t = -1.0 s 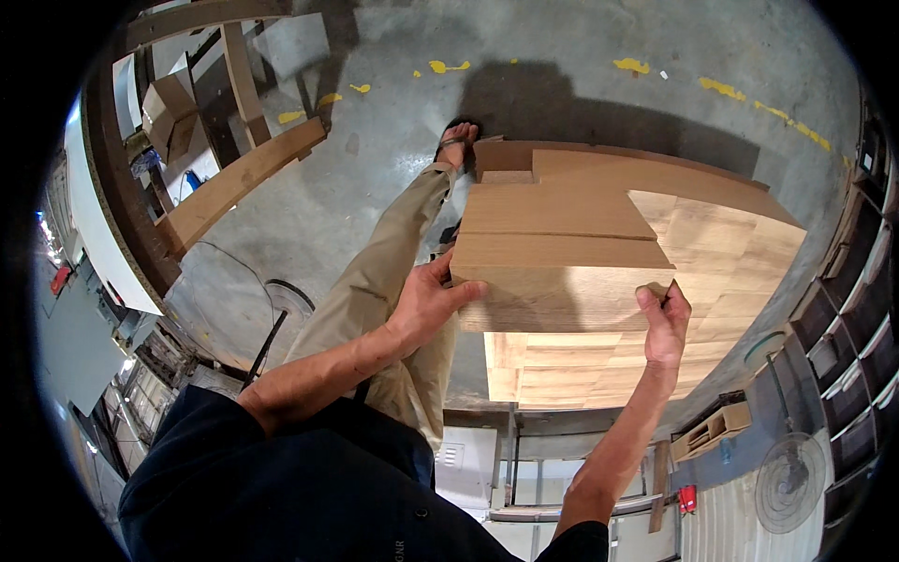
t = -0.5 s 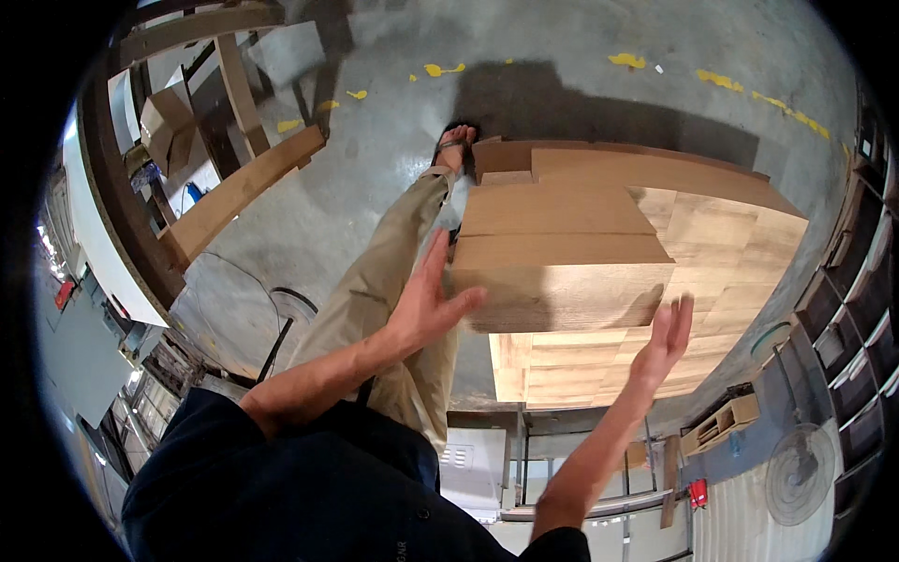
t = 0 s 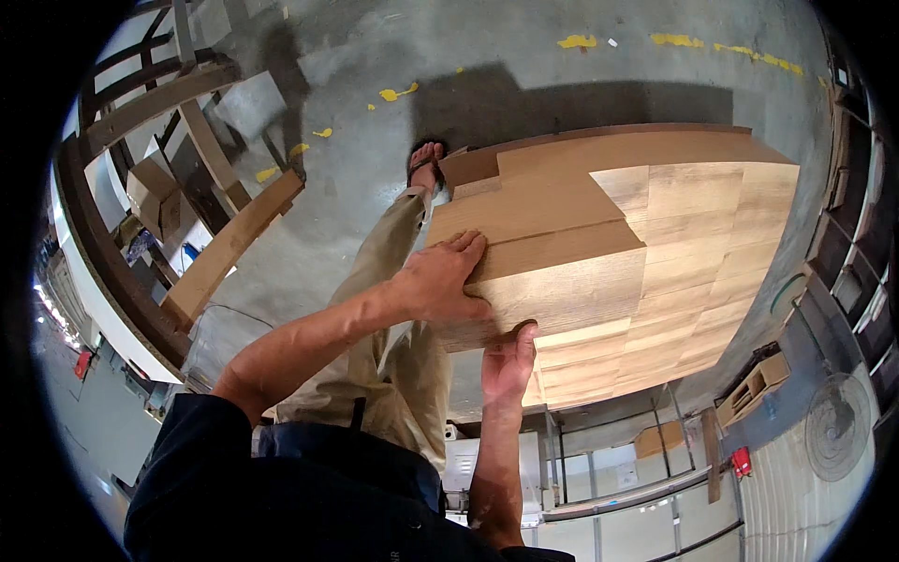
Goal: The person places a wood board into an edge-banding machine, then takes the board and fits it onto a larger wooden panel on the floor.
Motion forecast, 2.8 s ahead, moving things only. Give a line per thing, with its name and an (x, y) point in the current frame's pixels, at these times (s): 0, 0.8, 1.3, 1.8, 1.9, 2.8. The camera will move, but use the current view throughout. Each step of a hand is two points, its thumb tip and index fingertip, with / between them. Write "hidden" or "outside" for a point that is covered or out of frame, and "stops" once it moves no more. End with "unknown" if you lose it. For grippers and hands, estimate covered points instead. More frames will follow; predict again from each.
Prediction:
left hand: (485, 313)/(475, 233) (600, 274)/(587, 222) (600, 265)/(591, 227) (467, 278)/(441, 215) (431, 307)/(394, 259) (460, 298)/(437, 256)
right hand: (537, 333)/(523, 303) (622, 324)/(600, 294) (616, 322)/(596, 297) (643, 304)/(661, 295) (649, 286)/(664, 270) (647, 322)/(654, 312)

